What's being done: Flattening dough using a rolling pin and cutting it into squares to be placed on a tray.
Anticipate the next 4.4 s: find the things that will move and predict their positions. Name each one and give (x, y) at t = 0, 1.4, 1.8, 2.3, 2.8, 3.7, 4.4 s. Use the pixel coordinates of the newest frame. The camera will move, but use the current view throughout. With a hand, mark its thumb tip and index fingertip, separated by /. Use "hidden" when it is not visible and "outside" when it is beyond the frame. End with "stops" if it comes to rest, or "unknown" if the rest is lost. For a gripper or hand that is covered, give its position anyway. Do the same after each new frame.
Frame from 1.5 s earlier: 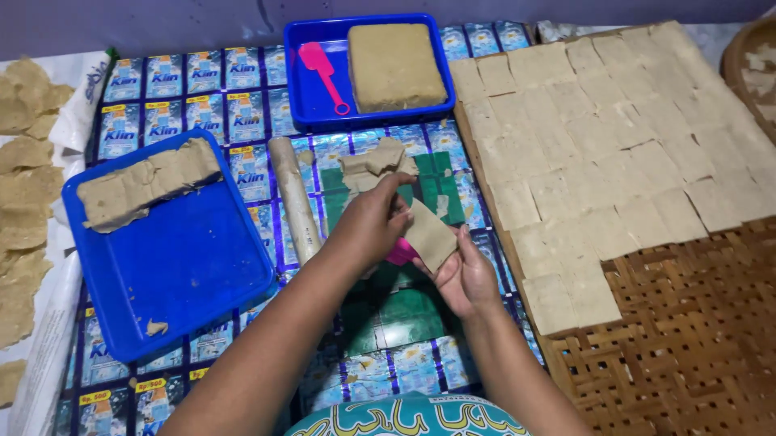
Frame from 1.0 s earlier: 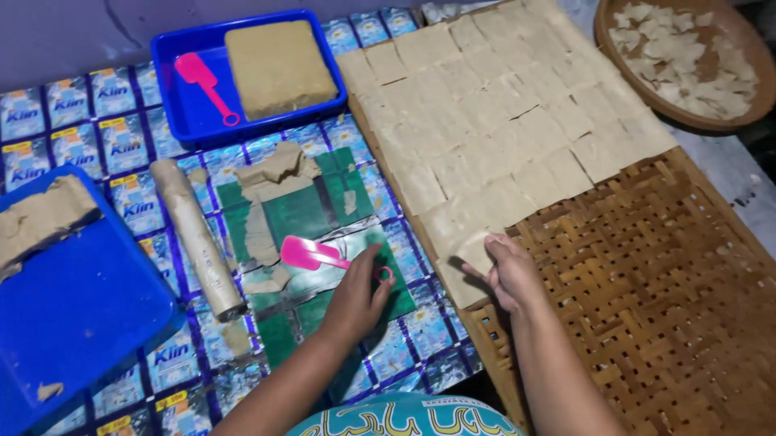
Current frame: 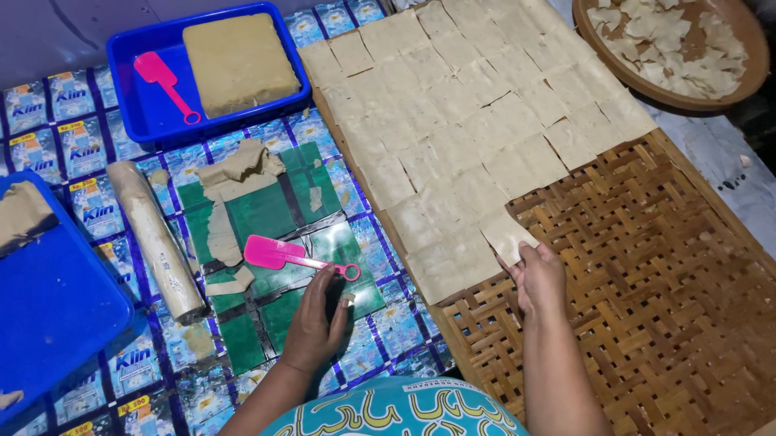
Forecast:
pink plastic spatula: (295, 258) (295, 258) (299, 260) (297, 227) (260, 234) (284, 284) (293, 157)
left hand: (347, 303)/(332, 268) (341, 306)/(329, 272) (339, 312)/(344, 293) (213, 305)/(189, 283) (215, 304)/(187, 281) (214, 291)/(205, 294) (236, 187)/(226, 185)
right hand: (524, 246)/(522, 242) (520, 267)/(520, 262) (337, 279)/(345, 268) (317, 245)/(301, 233) (263, 240)/(241, 236) (300, 277)/(284, 276) (295, 167)/(289, 159)

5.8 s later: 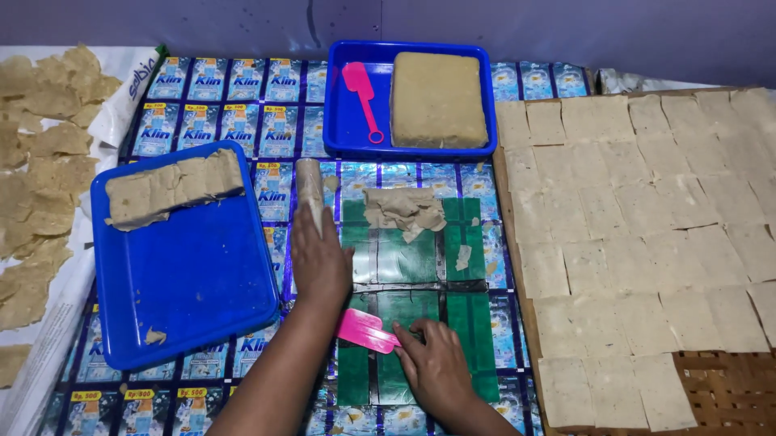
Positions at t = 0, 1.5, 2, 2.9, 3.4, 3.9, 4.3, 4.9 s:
plastic-wrapped rolling pin: (310, 228) (405, 207) (403, 212) (400, 246) (401, 220) (407, 228) (408, 224) (404, 238)
left hand: (349, 250)/(324, 209) (373, 173)/(365, 189) (363, 182)/(360, 195) (366, 246)/(359, 220) (370, 208)/(362, 185) (371, 219)/(366, 193) (369, 212)/(368, 189) (370, 205)/(368, 170)
right hand: (398, 350)/(396, 325) (443, 181)/(448, 195) (441, 190)/(444, 203) (431, 249)/(444, 217) (429, 206)/(445, 181) (434, 213)/(445, 187) (438, 207)/(449, 184) (429, 220)/(436, 195)

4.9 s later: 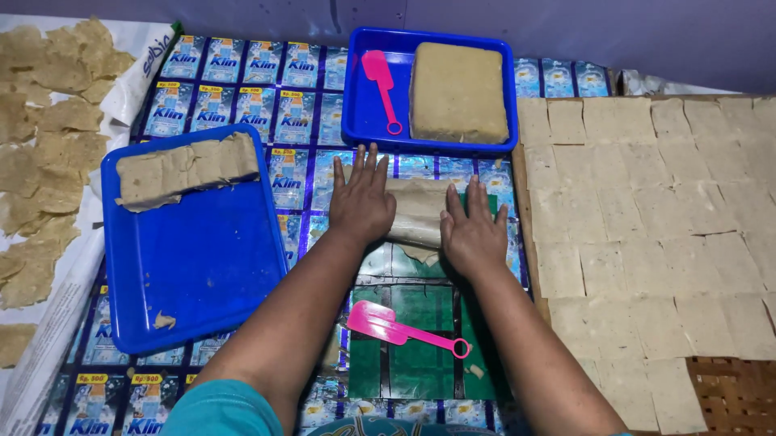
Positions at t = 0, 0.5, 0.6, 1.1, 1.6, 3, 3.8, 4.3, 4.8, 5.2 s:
plastic-wrapped rolling pin: (416, 230) (396, 250) (396, 249) (407, 238) (412, 227) (402, 264) (404, 252) (405, 256) (410, 213) (405, 230)
ragged piece of dough: (418, 216) (418, 216) (418, 216) (418, 216) (418, 216) (418, 216) (409, 228) (410, 224) (414, 231) (414, 231)
left hand: (386, 195)/(384, 159) (366, 226)/(368, 191) (363, 223)/(361, 191) (379, 219)/(370, 189) (381, 187)/(376, 158) (375, 269)/(370, 236) (381, 262)/(385, 232) (378, 265)/(385, 236) (387, 202)/(380, 196) (372, 199)/(363, 208)
right hand: (445, 213)/(451, 188) (410, 269)/(435, 230) (414, 257)/(433, 220) (426, 215)/(437, 186) (438, 187)/(449, 159) (431, 264)/(445, 227) (413, 190)/(412, 183) (414, 195)/(416, 182) (446, 197)/(455, 202) (445, 218)/(452, 220)

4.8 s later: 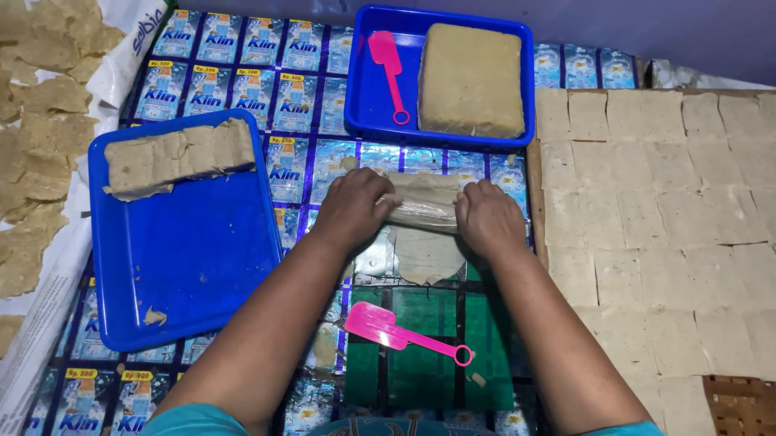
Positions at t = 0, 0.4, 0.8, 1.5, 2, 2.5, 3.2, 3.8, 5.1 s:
plastic-wrapped rolling pin: (421, 212) (415, 230) (412, 252) (405, 260) (399, 267) (414, 240) (393, 243) (346, 240) (348, 240)
pink plastic spatula: (404, 334) (404, 334) (404, 334) (404, 334) (404, 334) (404, 334) (408, 353) (513, 262) (478, 223)
left hand: (397, 200)/(389, 194) (381, 197)/(372, 206) (378, 218)/(368, 222) (375, 238)/(367, 207) (369, 254)/(360, 218) (382, 209)/(372, 177) (369, 301)/(344, 268) (346, 309)/(349, 276) (348, 308)/(352, 276)
right hand: (460, 196)/(469, 201) (458, 218)/(465, 220) (454, 242)/(463, 243) (440, 249)/(456, 215) (430, 261)/(448, 226) (442, 214)/(457, 178) (405, 354)/(406, 323) (481, 265)/(484, 263) (452, 231)/(455, 230)

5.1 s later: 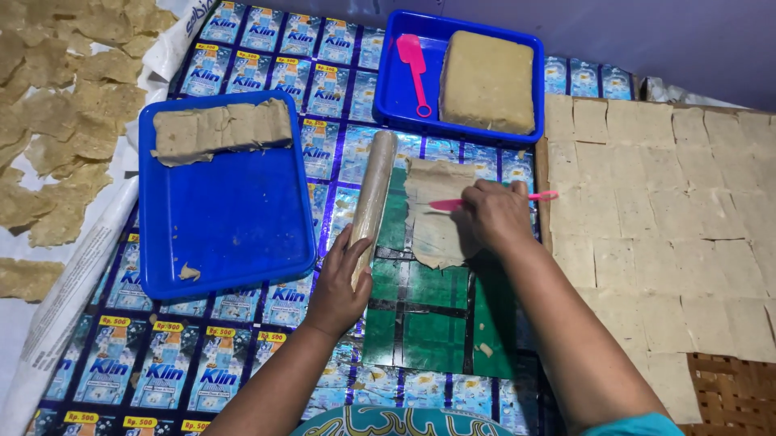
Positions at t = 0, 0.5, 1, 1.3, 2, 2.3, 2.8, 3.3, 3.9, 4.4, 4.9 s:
pink plastic spatula: (491, 201) (523, 239) (456, 233) (524, 246) (478, 311) (479, 291) (467, 265) (420, 294) (436, 233) (521, 288) (509, 198)
right hand: (465, 209)/(467, 208) (498, 250)/(500, 247) (427, 249)/(434, 243) (503, 231)/(512, 221) (473, 287)/(480, 295) (473, 266)/(482, 274) (462, 241)/(471, 246) (415, 269)/(424, 273) (427, 218)/(439, 215) (505, 280)/(506, 283) (504, 195)/(502, 198)

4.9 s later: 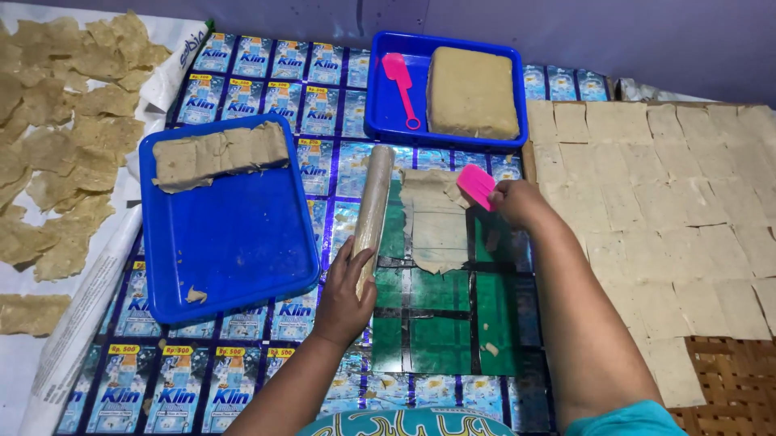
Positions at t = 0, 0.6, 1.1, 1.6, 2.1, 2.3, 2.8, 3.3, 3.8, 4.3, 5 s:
pink plastic spatula: (500, 200) (488, 297) (405, 278) (492, 255) (470, 257) (439, 254) (474, 268) (461, 264) stops
thin dough square: (439, 230) (439, 230) (439, 230) (439, 230) (447, 231) (426, 227) (417, 225) (500, 304) (693, 411) (731, 352) (741, 362)
left hand: (369, 281)/(374, 250) (369, 280)/(375, 250) (366, 276)/(364, 247) (374, 278)/(385, 258) (426, 213)/(432, 214) (394, 205)/(425, 216) (394, 180)/(417, 210) (473, 232)/(487, 263) (558, 383)/(566, 339) (559, 377)/(564, 339) (564, 376)/(566, 338)
right hand: (495, 197)/(492, 201) (484, 293)/(487, 302) (410, 298)/(409, 265) (485, 252)/(490, 256) (466, 254)/(468, 262) (444, 275)/(445, 254) (466, 282)/(473, 270) (548, 301)/(530, 299) (729, 412)/(698, 394) (770, 362)/(741, 350) outside/(754, 356)

